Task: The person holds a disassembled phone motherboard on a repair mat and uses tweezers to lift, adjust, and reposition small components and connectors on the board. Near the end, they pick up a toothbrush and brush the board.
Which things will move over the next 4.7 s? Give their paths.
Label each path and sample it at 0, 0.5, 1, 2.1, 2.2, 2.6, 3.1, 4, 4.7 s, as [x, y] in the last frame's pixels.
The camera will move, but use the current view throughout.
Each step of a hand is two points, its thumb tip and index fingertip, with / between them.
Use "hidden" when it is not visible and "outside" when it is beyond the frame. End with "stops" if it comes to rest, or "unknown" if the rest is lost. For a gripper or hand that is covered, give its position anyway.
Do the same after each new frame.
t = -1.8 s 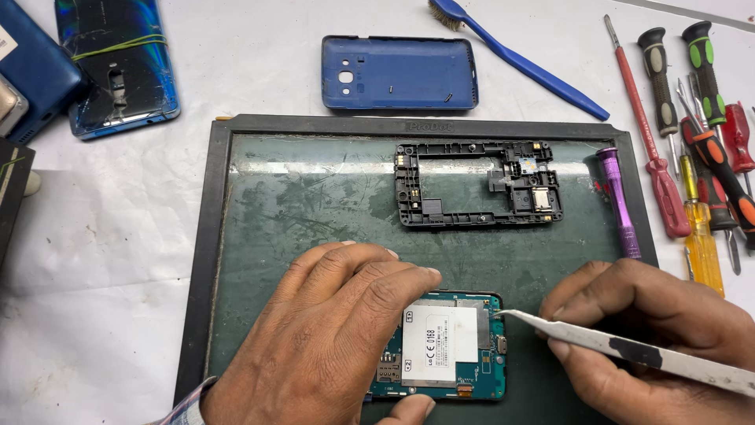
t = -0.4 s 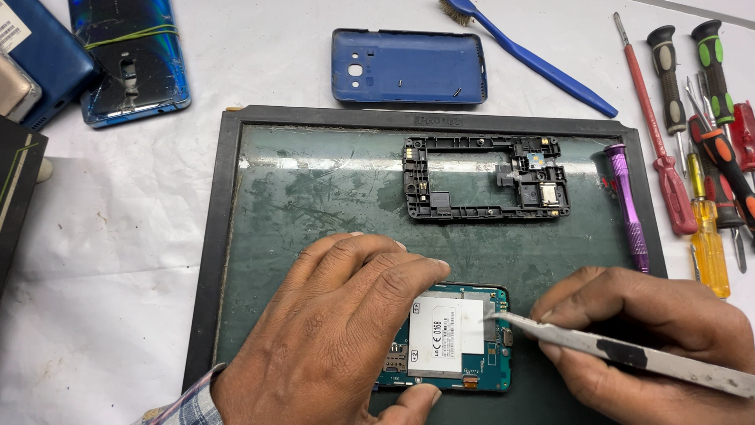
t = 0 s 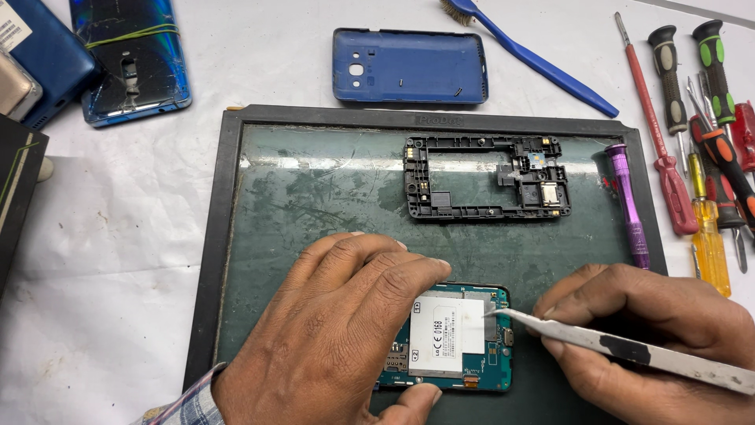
curved metal tweezers: [628, 349] [623, 359] [627, 360] outside outside [491, 424] [484, 413] [483, 409] [488, 386]
opened phone with green motherboard: [434, 336] [433, 334] [433, 333] [392, 355] [387, 358] [389, 355] [395, 348] [398, 344] [395, 351]
left hand: [431, 394]/[437, 266] [429, 391]/[435, 265] [431, 391]/[436, 263] [388, 411]/[396, 285] [385, 411]/[392, 288] [387, 409]/[394, 291] [388, 406]/[400, 318] [390, 401]/[403, 323] [384, 405]/[395, 343]
right hand: [559, 351]/[559, 328] [561, 360]/[555, 338] [566, 362]/[562, 350] outside/[518, 396] outside/[508, 404] outside/[503, 418] outside/[495, 407] outside/[494, 407] [500, 421]/[497, 392]

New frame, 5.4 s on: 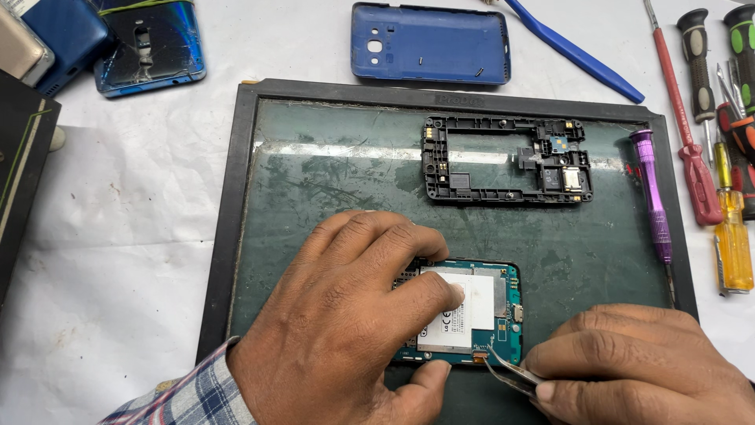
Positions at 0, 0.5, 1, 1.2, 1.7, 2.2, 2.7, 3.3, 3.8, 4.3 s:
curved metal tweezers: [528, 381] [516, 386] [513, 385] [522, 374] [578, 400] [580, 400] [581, 400] [595, 394] [603, 346] [600, 349]
opened phone with green motherboard: [441, 314] [436, 314] [434, 315] [431, 318] [427, 318] [429, 315] [432, 314] [432, 314] [427, 288] [428, 288]
left hand: [430, 369]/[442, 304] [437, 371]/[438, 308] [432, 371]/[432, 314] [432, 373]/[430, 321] [429, 370]/[427, 316] [431, 368]/[430, 312] [432, 368]/[430, 312] [432, 370]/[432, 312] [434, 336]/[424, 267] [436, 337]/[426, 268]
right hand: [539, 402]/[541, 382] [531, 409]/[529, 394] [529, 403]/[527, 388] [523, 393]/[530, 376] [528, 389]/[545, 364] [523, 393]/[538, 369] [518, 393]/[537, 371] [537, 388]/[546, 363] [564, 332]/[567, 319] [553, 339]/[557, 327]

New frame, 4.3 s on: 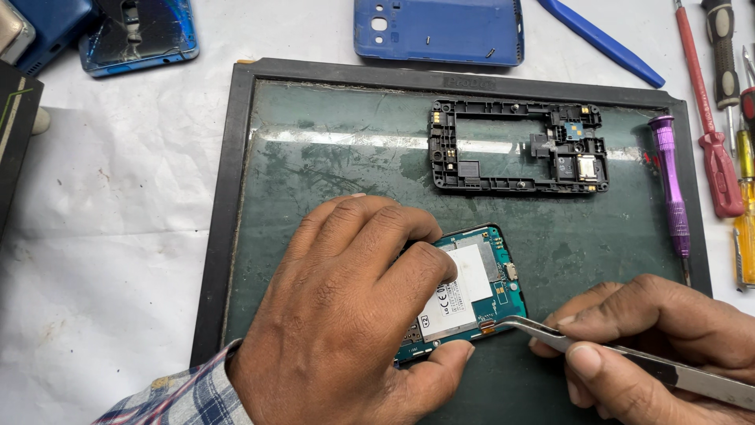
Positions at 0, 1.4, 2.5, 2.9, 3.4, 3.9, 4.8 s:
curved metal tweezers: [631, 361] [628, 384] [616, 387] stops
left hand: [452, 354]/[441, 274] [454, 353]/[445, 276] [439, 362]/[436, 286] [439, 362]/[435, 286] [439, 364]/[435, 287] [446, 359]/[449, 319] [465, 360]/[458, 362]
right hand: [577, 347]/[580, 334] [568, 376]/[555, 353] [571, 384]/[561, 359] [566, 381]/[557, 355] [566, 383]/[556, 358] [565, 383]/[559, 362] [567, 381]/[563, 360]

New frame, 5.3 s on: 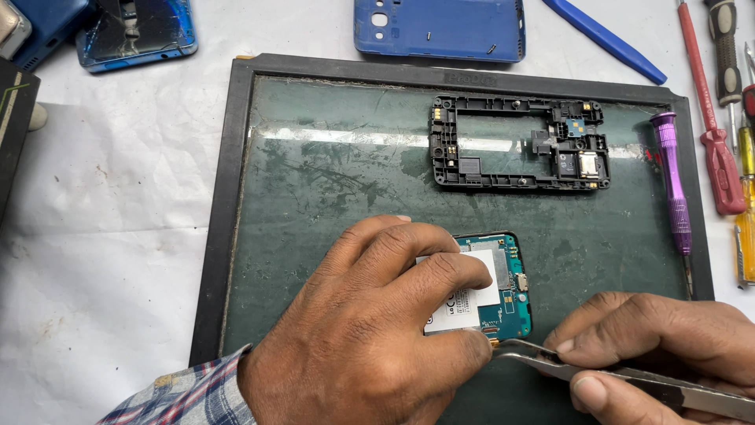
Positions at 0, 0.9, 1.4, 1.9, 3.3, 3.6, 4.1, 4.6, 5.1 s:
curved metal tweezers: [628, 380] [545, 401] [632, 364] [630, 366] [632, 369] [629, 370] [628, 372] [629, 363] [629, 363]
left hand: [472, 355]/[468, 356] [499, 386]/[477, 375] [470, 360]/[480, 339] [482, 367]/[481, 356] [435, 347]/[466, 276] [434, 346]/[463, 279] stops
right hand: [579, 378]/[576, 355] outside/[560, 407] [596, 358]/[598, 338] [586, 366]/[583, 345] [581, 371]/[578, 344] [581, 372]/[576, 342] [580, 371]/[575, 343] [588, 359]/[587, 339] [585, 359]/[586, 340]

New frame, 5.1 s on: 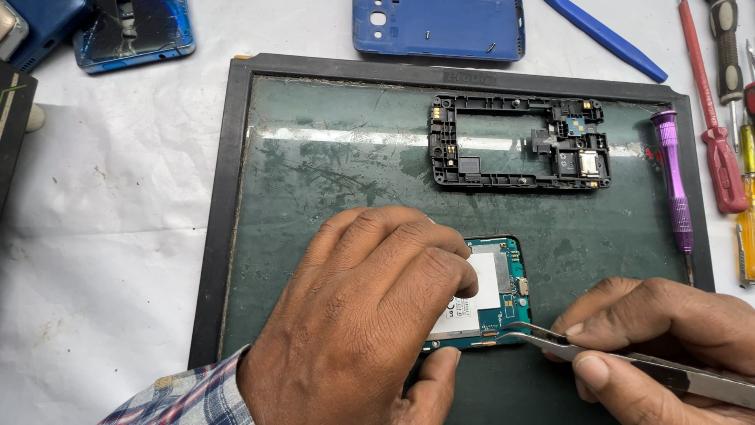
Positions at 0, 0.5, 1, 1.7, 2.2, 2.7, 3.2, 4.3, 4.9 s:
curved metal tweezers: [631, 365] [631, 366] [639, 362] [629, 370] [626, 374] [624, 371] [630, 365] [641, 337] [644, 343]
left hand: [435, 349]/[463, 287] [433, 349]/[463, 287] [434, 348]/[464, 289] [435, 350]/[463, 287] [433, 352]/[462, 287] [432, 351]/[459, 288] [433, 351]/[461, 287] [421, 327]/[429, 226] [441, 341]/[450, 235]
right hand: [587, 361]/[587, 342] [589, 361]/[590, 342] [592, 355]/[594, 336] [581, 371]/[576, 343] [576, 374]/[570, 342] [569, 372]/[564, 340] [579, 360]/[578, 332] [606, 327]/[613, 312] [606, 330]/[611, 315]

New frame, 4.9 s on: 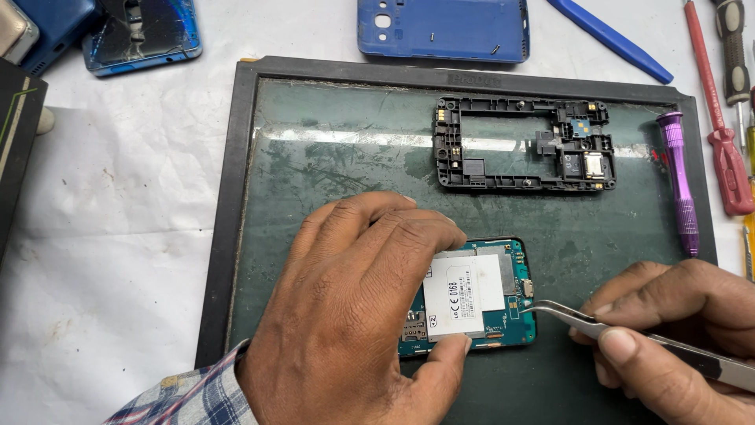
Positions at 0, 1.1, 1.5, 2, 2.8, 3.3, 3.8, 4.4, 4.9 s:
curved metal tweezers: [649, 346] [655, 347] [656, 348] [640, 380] [634, 389] [632, 396] [635, 399] [630, 412] [637, 409]
opened phone with green motherboard: [448, 296] [450, 299] [450, 299] [451, 299] [450, 298] [450, 298] [422, 325] [430, 322] [440, 315]
left hand: [446, 343]/[455, 238] [449, 348]/[455, 241] [448, 348]/[456, 241] [448, 349]/[460, 244] [449, 350]/[458, 244] [450, 350]/[458, 244] [471, 387]/[437, 255] [458, 390]/[441, 263] [466, 382]/[449, 258]
right hand: [611, 333]/[616, 317] [615, 328]/[624, 316] [615, 331]/[622, 318] [591, 371]/[589, 350] [582, 374]/[583, 360] [571, 386]/[565, 365] [604, 391]/[603, 366] [576, 399]/[565, 375] [586, 398]/[574, 380]

